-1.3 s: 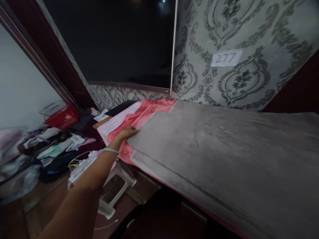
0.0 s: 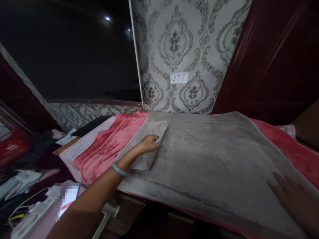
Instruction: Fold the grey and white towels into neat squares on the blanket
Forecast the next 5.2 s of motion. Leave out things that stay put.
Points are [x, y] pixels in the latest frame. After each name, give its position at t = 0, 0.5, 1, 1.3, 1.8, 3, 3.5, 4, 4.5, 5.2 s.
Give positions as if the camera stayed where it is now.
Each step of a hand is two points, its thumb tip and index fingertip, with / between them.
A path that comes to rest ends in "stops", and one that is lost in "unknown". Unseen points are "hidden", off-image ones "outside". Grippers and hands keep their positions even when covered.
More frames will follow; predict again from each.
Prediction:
grey towel with striped ends: [194, 153] [197, 162] [195, 159] [190, 159] [192, 159] [193, 159] [195, 159] [194, 159] [195, 159] [191, 159]
left hand: [158, 145]/[160, 145] [187, 163]/[186, 164] [150, 144]/[151, 142] [150, 146]/[150, 142] [152, 147]/[153, 145] [157, 154]/[159, 147] [160, 157]/[161, 148] [161, 157]/[161, 148] [160, 158]/[163, 149] [172, 136]/[172, 130]

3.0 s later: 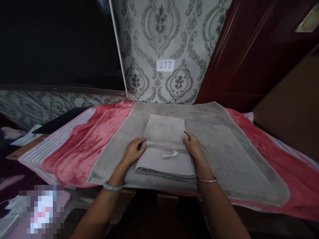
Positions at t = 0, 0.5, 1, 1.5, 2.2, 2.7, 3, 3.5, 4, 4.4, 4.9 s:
left hand: [145, 146]/[147, 140] [149, 149]/[149, 140] [149, 149]/[149, 140] [149, 150]/[151, 140] [160, 128]/[159, 122] [160, 128]/[160, 122] [160, 128]/[160, 122] [154, 124]/[153, 119] [153, 124]/[153, 116] [159, 124]/[158, 115] [164, 131]/[163, 123]
right hand: [184, 138]/[183, 131] [186, 144]/[186, 133] [187, 145]/[188, 136] [187, 145]/[187, 135] [186, 132]/[185, 125] [166, 126]/[166, 121] [177, 124]/[180, 119] [177, 124]/[180, 120] [177, 125]/[181, 120] [172, 124]/[175, 117] [168, 128]/[169, 122]

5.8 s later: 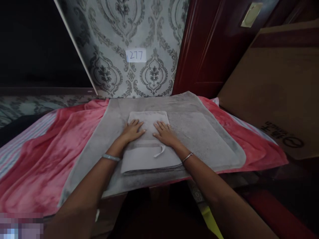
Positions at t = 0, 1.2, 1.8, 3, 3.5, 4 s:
left hand: [144, 132]/[143, 124] [158, 148]/[164, 144] [166, 157]/[166, 157] [169, 152]/[169, 138] [168, 152]/[169, 138] [170, 154]/[170, 139]
right hand: [153, 134]/[154, 124] [173, 140]/[169, 135] [173, 140]/[169, 135] [222, 135]/[221, 131] [215, 129]/[213, 126] [211, 127]/[207, 126]

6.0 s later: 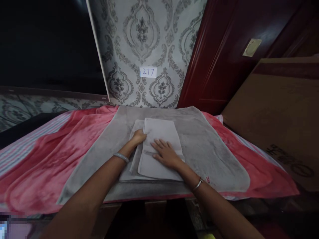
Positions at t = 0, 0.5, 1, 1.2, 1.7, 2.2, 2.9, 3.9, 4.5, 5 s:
right hand: [154, 154]/[151, 142] [144, 161]/[141, 147] [151, 146]/[148, 139] [160, 128]/[161, 123] [162, 129]/[164, 124] [162, 129]/[164, 124] [159, 133]/[160, 127] [161, 152]/[159, 144] [184, 181]/[182, 167] [180, 180]/[180, 166]

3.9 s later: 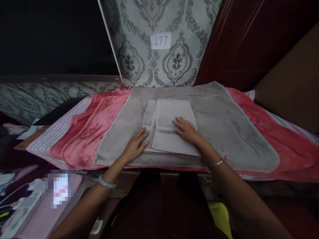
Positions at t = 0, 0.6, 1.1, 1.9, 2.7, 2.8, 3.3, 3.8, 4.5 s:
left hand: [148, 142]/[150, 133] [145, 151]/[146, 140] [154, 148]/[152, 140] [165, 143]/[162, 130] [145, 146]/[146, 141] [143, 149]/[144, 142] [142, 149]/[144, 143] [140, 150]/[143, 141] [136, 148]/[142, 139]
right hand: [174, 129]/[172, 122] [197, 154]/[196, 143] [192, 154]/[193, 142] [181, 152]/[182, 141] [201, 154]/[198, 138] [201, 155]/[198, 138] [203, 155]/[200, 140] [203, 154]/[200, 140] [204, 154]/[199, 137]

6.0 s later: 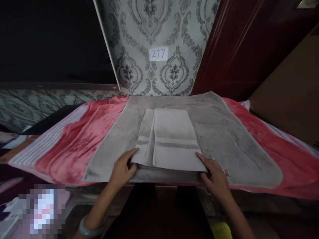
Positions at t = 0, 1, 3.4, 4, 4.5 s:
left hand: [133, 163]/[138, 149] [141, 134]/[136, 141] [161, 125]/[158, 113] [164, 137]/[165, 127] [164, 141]/[166, 131]
right hand: [204, 170]/[198, 154] [195, 138]/[197, 143] [195, 144]/[196, 137] [172, 150]/[171, 138] [172, 130]/[172, 121]

